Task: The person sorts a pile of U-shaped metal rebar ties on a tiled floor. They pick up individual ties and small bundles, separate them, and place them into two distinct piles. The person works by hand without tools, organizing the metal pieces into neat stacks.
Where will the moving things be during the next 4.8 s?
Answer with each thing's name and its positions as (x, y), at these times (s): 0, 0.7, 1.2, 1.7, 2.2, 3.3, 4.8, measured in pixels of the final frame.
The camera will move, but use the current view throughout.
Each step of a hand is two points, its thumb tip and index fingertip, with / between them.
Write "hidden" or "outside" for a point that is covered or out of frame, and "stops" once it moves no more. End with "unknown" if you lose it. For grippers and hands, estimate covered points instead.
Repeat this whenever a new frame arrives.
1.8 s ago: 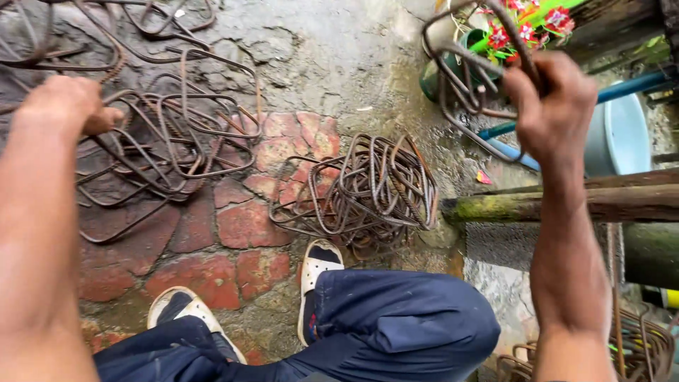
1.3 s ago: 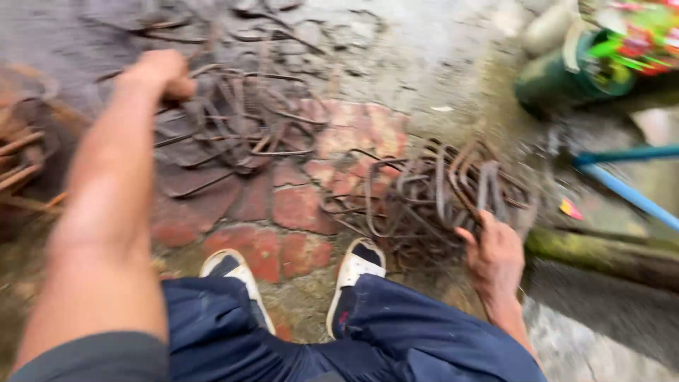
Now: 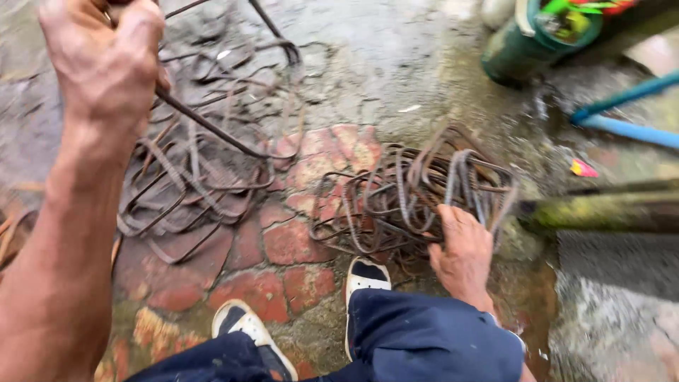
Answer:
large bundle of rebar ties: (467, 183) (460, 181) (465, 182) (470, 188) (460, 188) (455, 188) (461, 195)
small bundle of rebar ties: hidden (256, 121) (282, 101) (359, 132) (379, 121) stops
square rebar tie: hidden hidden hidden hidden hidden (232, 146) (416, 100)
cluster of rebar ties: (217, 69) (114, 82) stops
left hand: (154, 11)/(130, 39) (230, 129)/(220, 116) (261, 87)/(264, 82) (351, 109)/(347, 107) (336, 150)/(322, 139) (250, 127)/(254, 118) (442, 176)/(399, 149)
right hand: (434, 241)/(441, 207) (428, 243)/(443, 205) (426, 245)/(442, 208) (413, 242)/(447, 205) (415, 246)/(448, 212) (411, 252)/(442, 214) (407, 253)/(437, 215)

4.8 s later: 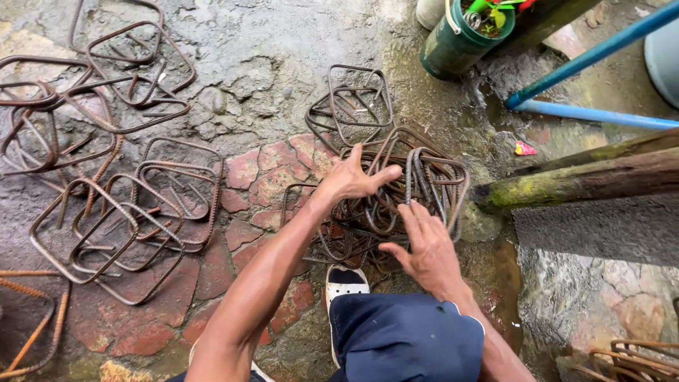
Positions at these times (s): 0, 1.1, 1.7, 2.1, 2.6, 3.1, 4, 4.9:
large bundle of rebar ties: (419, 183) (413, 200) (429, 154) (391, 93) (370, 112) stops
tangled bunch of rebar ties: (345, 223) (345, 223) (345, 223) (345, 223) (345, 223) (376, 205) (391, 216) (354, 238)
left hand: (399, 166)/(357, 146) (377, 202)/(340, 166) (381, 150)/(338, 107) (362, 96)/(319, 71) (330, 140)/(305, 123) (328, 208)/(300, 185) (420, 192)/(423, 189) (142, 174)/(130, 160)
right hand: (379, 245)/(401, 204) (474, 199)/(444, 198) (489, 151)/(463, 138) (453, 74)/(434, 84) (436, 141)/(445, 131) (462, 197)/(437, 200) (460, 184)/(428, 196) (385, 272)/(347, 231)

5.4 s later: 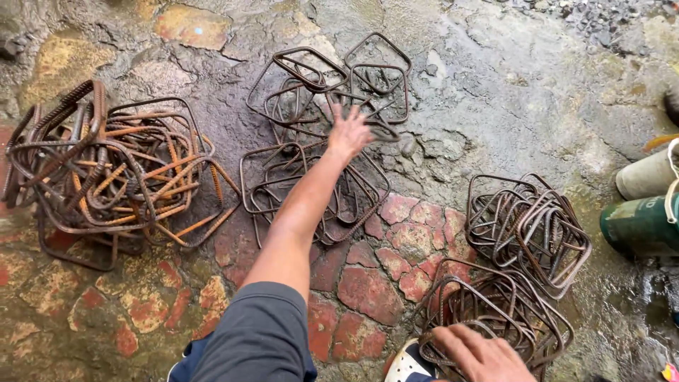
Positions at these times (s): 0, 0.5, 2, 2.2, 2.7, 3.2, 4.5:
square rebar tie: (361, 117) (376, 207) (377, 280) (366, 271) (352, 283) stops
square rebar tie: (379, 93) (399, 158) (389, 230) (399, 227) (404, 232) stops
left hand: (371, 144)/(367, 141) (386, 247)/(368, 240) (356, 321)/(350, 323) (345, 307)/(343, 306) (358, 230)/(361, 219) (358, 215)/(357, 219) (313, 143)/(306, 117)
right hand: outside/(437, 330) (432, 368)/(434, 313) (393, 219)/(390, 210) (403, 208)/(402, 202) (405, 219)/(400, 211) (407, 218)/(402, 214) (421, 221)/(419, 214)

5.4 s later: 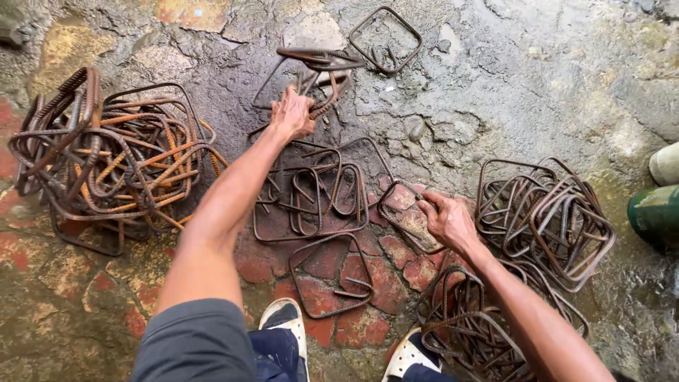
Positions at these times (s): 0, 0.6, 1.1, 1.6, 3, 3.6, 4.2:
cluster of rebar ties: (310, 80) (346, 172) (362, 151) (347, 136) hidden hidden hidden
square rebar tie: (412, 216) (419, 225) (418, 220) (418, 219) (405, 193) (412, 198) (444, 212)
square rebar tie: (385, 40) (385, 40) (385, 40) (385, 40) (385, 40) (400, 73) (399, 115)
square rebar tie: hidden hidden hidden hidden (388, 36) (378, 60) (372, 104)
left hand: (310, 125)/(313, 116) (334, 190)/(339, 181) (357, 120)/(352, 124) (344, 107)/(346, 118) (392, 114)/(395, 67) (398, 122)/(382, 93) (393, 130)/(368, 128)
right hand: (420, 203)/(420, 196) (414, 207)/(411, 205) (412, 211)/(409, 207) (421, 196)/(417, 193) (405, 221)/(402, 210) (406, 226)/(401, 214) (445, 205)/(439, 214)

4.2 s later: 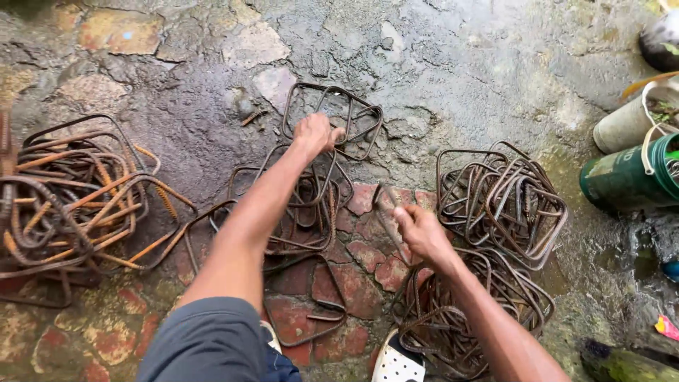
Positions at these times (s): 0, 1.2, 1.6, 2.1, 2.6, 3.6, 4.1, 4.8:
square rebar tie: (393, 223) (350, 78) (339, 117) (336, 120) (336, 120) hidden hidden hidden
square rebar tie: (345, 125) (321, 127) (321, 127) (321, 127) (321, 127) hidden hidden hidden
square rebar tie: (318, 117) (298, 124) stops
ribbed square rebar tie: hidden (284, 226) (284, 226) (284, 226) (278, 246) (354, 249) (364, 259) (346, 237)
square rebar tie: hidden hidden hidden hidden (296, 207) (360, 191) (363, 205) (361, 176)
left hand: (343, 139)/(319, 140) (234, 217)/(224, 204) (269, 272)/(264, 240) (306, 261)/(304, 258) (294, 314)/(277, 300) (309, 283)/(307, 294) (333, 222)/(330, 210) (303, 221)/(305, 215)
right hand: (397, 213)/(394, 222) (317, 117)/(340, 95) (339, 168)/(339, 140) (324, 187)/(341, 184) (310, 227)/(319, 221) (389, 191)/(409, 215) (399, 204)/(423, 241) (396, 173)/(401, 198)

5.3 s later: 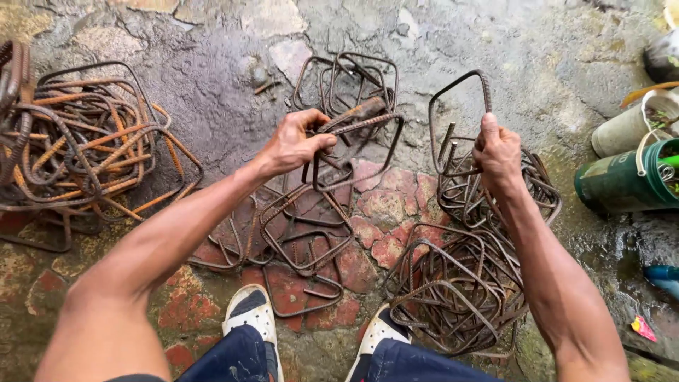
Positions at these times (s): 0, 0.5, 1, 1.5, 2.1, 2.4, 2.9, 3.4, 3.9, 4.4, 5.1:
ribbed square rebar tie: (355, 149) (362, 82) (354, 89) (354, 89) (354, 89) (354, 89) (354, 89) (354, 89) (354, 89) hidden hidden
square rebar tie: (462, 125) (480, 113) (446, 126) (363, 166) (328, 221) (314, 197) (301, 207) (318, 203) (358, 181) (346, 80) (338, 96)
ribbed square rebar tie: (306, 228) (306, 228) (306, 228) (312, 226) (311, 240) (323, 235) (313, 239) (323, 247) (352, 211) (347, 89) (343, 102)
square rebar tie: hidden hidden hidden hidden hidden hidden (289, 236) (332, 231) (278, 204) (265, 207) (236, 176)
left hand: (333, 137)/(331, 127) (332, 74)/(329, 73) (314, 127)/(307, 124) (311, 209)/(305, 196) (333, 211)/(338, 213) (288, 186)/(308, 202) (295, 216)/(306, 216) (318, 196)/(311, 205) (247, 168)/(243, 196) (227, 175)/(229, 201) (186, 156)/(202, 182)
right hand: (487, 111)/(479, 143) (506, 112)/(496, 146) (476, 119)/(475, 150) (374, 155)/(370, 165) (344, 205)/(356, 216) (348, 188)/(366, 207) (356, 187)/(373, 205) (368, 183)/(385, 202) (382, 157)/(398, 169) (357, 105)/(356, 96) (346, 231)/(337, 220)

